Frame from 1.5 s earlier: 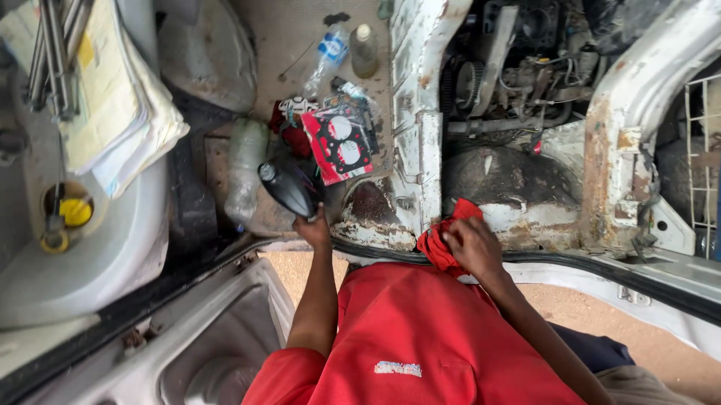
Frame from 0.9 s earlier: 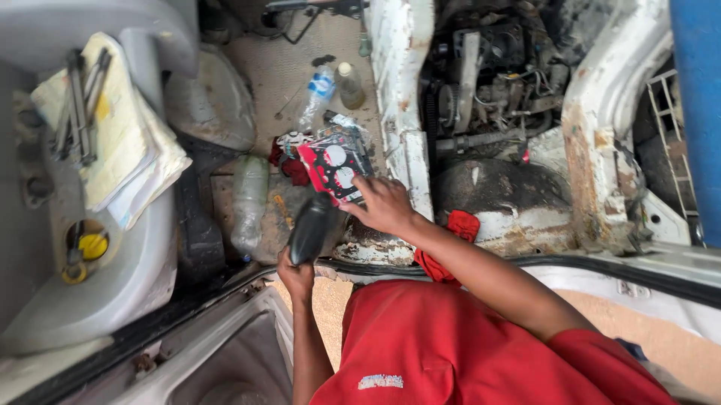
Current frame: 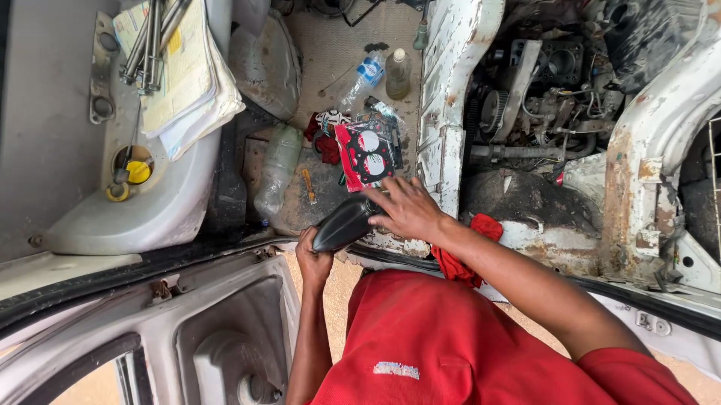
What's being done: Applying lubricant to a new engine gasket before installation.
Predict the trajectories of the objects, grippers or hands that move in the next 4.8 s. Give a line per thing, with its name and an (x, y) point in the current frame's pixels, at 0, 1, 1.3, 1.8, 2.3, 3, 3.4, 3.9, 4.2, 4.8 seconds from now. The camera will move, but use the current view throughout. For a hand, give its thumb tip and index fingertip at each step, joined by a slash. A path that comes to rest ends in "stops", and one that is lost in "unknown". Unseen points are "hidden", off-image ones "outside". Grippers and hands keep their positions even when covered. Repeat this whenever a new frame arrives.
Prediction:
black oil bottle: (344, 224) (343, 238) (341, 233) (344, 232) (347, 231) (363, 223) (359, 213) (410, 197) (432, 196) (462, 202)
black bottle cap: hidden hidden (374, 213) (376, 214) (401, 191) (433, 201) (430, 200) (490, 216) (504, 242) (520, 252)
left hand: (325, 240)/(325, 238) (326, 256)/(322, 250) (325, 251)/(322, 246) (324, 250)/(321, 246) (327, 248)/(327, 242) (343, 231)/(350, 210) (326, 214)/(341, 200) (387, 186)/(410, 172) (409, 177)/(431, 171) (450, 175)/(472, 173)
right hand: (373, 227)/(361, 200) (385, 229)/(364, 218) (370, 228)/(373, 197) (384, 229)/(374, 212) (398, 213)/(391, 188) (441, 212)/(434, 182) (439, 213)/(431, 182) (494, 236)/(500, 208) (499, 256)/(518, 231) (511, 265)/(533, 244)

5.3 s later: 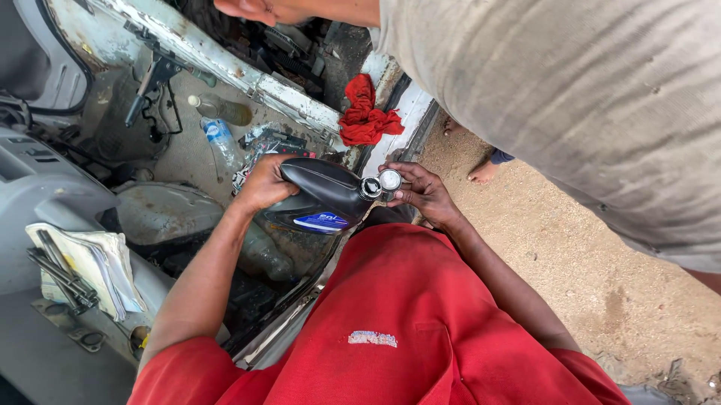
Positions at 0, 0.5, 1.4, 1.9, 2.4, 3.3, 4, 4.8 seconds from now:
black oil bottle: (323, 195) (327, 196) (334, 197) (314, 198) (262, 197) (229, 257) (251, 244) (251, 244)
black bottle cap: (390, 180) (386, 183) (390, 185) (382, 177) (383, 159) (364, 141) (383, 140) (401, 142)
left hand: (296, 191)/(309, 171) (291, 187)/(306, 165) (294, 189)/(307, 168) (292, 199)/(301, 176) (273, 214)/(265, 195) (260, 266)/(252, 264) (314, 234)/(318, 235) (339, 182)/(339, 174)
right hand: (396, 193)/(389, 164) (392, 195)/(386, 167) (397, 195)/(389, 168) (389, 188)/(380, 163) (388, 174)/(381, 144) (371, 153)/(362, 124) (389, 151)/(384, 121) (405, 154)/(402, 127)

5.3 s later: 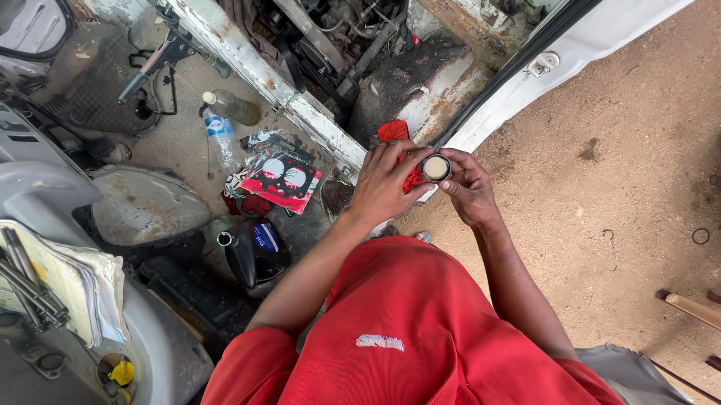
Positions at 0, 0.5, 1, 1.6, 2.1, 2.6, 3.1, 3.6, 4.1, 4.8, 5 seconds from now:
black bottle cap: (436, 168) (423, 161) (359, 143) (355, 143) (372, 143) (551, 184) (672, 222) (710, 231) (675, 234) (648, 226) (596, 206)
red rag: (397, 137) (397, 137) (402, 161) (437, 173) (439, 118) stops
left hand: (431, 190)/(427, 147) (420, 180)/(417, 145) (361, 159)/(350, 134) (360, 159)/(348, 134) (371, 163)/(363, 136) (461, 192)/(475, 160) (508, 202)/(536, 174) (527, 206)/(558, 177) (519, 215)/(542, 187) (512, 216)/(532, 190) (495, 210)/(508, 181)
right hand: (441, 183)/(442, 152) (433, 175)/(430, 144) (403, 180)/(410, 180) (469, 119)/(460, 130) (480, 119)/(459, 116) (515, 166)/(505, 144) (538, 179)/(531, 155) (548, 184)/(542, 161) (567, 188)/(566, 162) (580, 184)/(579, 160) (589, 179)/(595, 162)

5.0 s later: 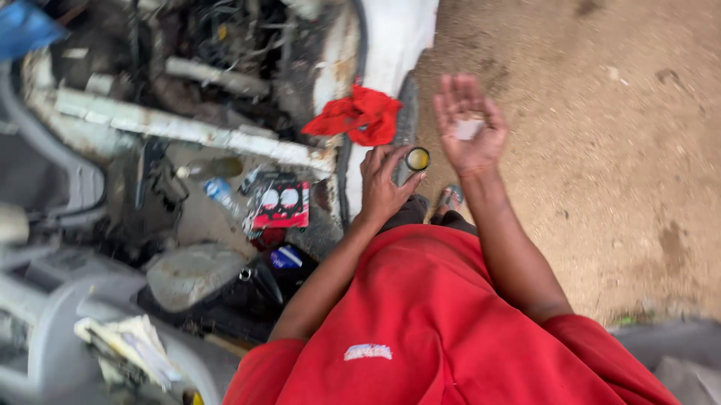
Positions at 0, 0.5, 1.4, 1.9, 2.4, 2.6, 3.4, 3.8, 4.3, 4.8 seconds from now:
black bottle cap: (417, 159) (294, 171) (312, 167) stops
metal head gasket: (279, 200) (279, 200) (279, 200) (279, 200) (270, 219) (261, 217) (198, 203) (279, 136) (474, 77) (544, 82)
red and white gasket package: (281, 206) (281, 206) (281, 206) (280, 223) (271, 222) (280, 212) (292, 218) stops
left hand: (421, 178)/(409, 148) (325, 172)/(304, 159) (310, 219)/(295, 216) (319, 233)/(303, 224) (298, 224)/(289, 226) (280, 225)/(271, 226) (182, 241)/(194, 228) (261, 172)/(274, 161) (427, 95)/(445, 88) (477, 84)/(513, 67)
right hand: (486, 93)/(472, 77) (484, 95)/(471, 74) (521, 100)/(513, 81) (518, 93)/(510, 68) (498, 72)/(483, 62) (501, 68)/(486, 55) (442, 66)/(424, 54) (476, 45)/(463, 17) (661, 24)/(669, 19) outside

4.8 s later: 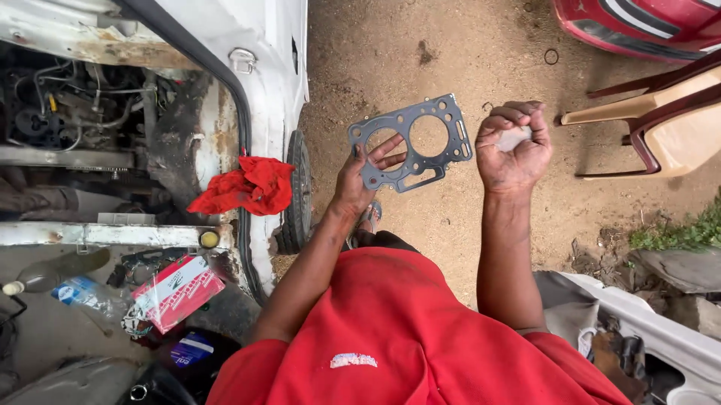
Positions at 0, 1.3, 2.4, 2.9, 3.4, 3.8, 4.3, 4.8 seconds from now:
metal head gasket: (409, 143) (425, 136) (429, 146) (433, 155) (433, 159) (427, 165) (424, 168) (417, 172)
left hand: (357, 144)/(380, 128) (366, 132)/(392, 116) (365, 137)/(402, 122) (365, 142)/(410, 129) (368, 144)/(419, 132) (370, 145)/(421, 133) (377, 144)/(422, 132) (384, 146)/(427, 136)
right hand: (535, 110)/(538, 109) (549, 115)/(553, 119) (561, 104)/(560, 112) (580, 79)/(577, 92) (557, 78)/(555, 88) (527, 75)/(522, 93) (485, 78)/(485, 91) (451, 85)/(449, 95)

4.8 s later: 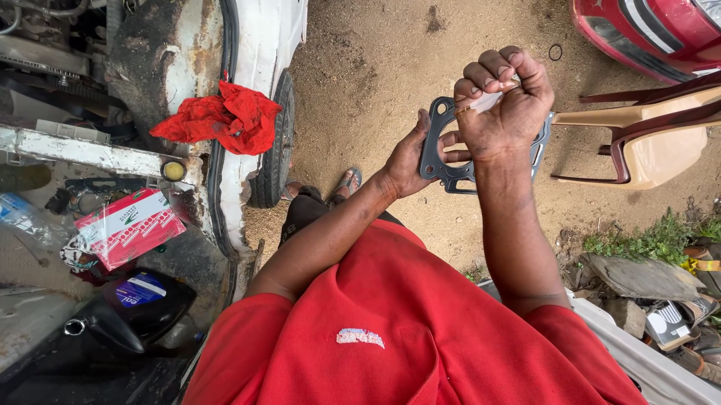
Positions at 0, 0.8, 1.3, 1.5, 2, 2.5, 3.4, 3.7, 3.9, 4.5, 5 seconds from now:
metal head gasket: (467, 144) (478, 108) (478, 116) (481, 123) (480, 125) (480, 107) (480, 93) (475, 90) (472, 90) (469, 98) (468, 117)
left hand: (418, 109)/(461, 108) (398, 85)/(452, 75) (396, 90)/(450, 78) (400, 93)/(457, 84) (402, 94)/(457, 87) (396, 81)/(449, 68) (393, 78)/(441, 61) (389, 76)/(438, 58) (388, 75)/(436, 58) (391, 75)/(437, 59) (400, 77)/(436, 78)
right hand: (521, 54)/(520, 64) (523, 100)/(521, 118) (564, 80)/(562, 97) (575, 64)/(572, 82) (598, 43)/(593, 68) (574, 87)/(574, 105) (524, 104)/(519, 120) (563, 100)/(560, 114) (591, 93)/(588, 109) (620, 103)/(639, 102) (574, 113)/(584, 114)

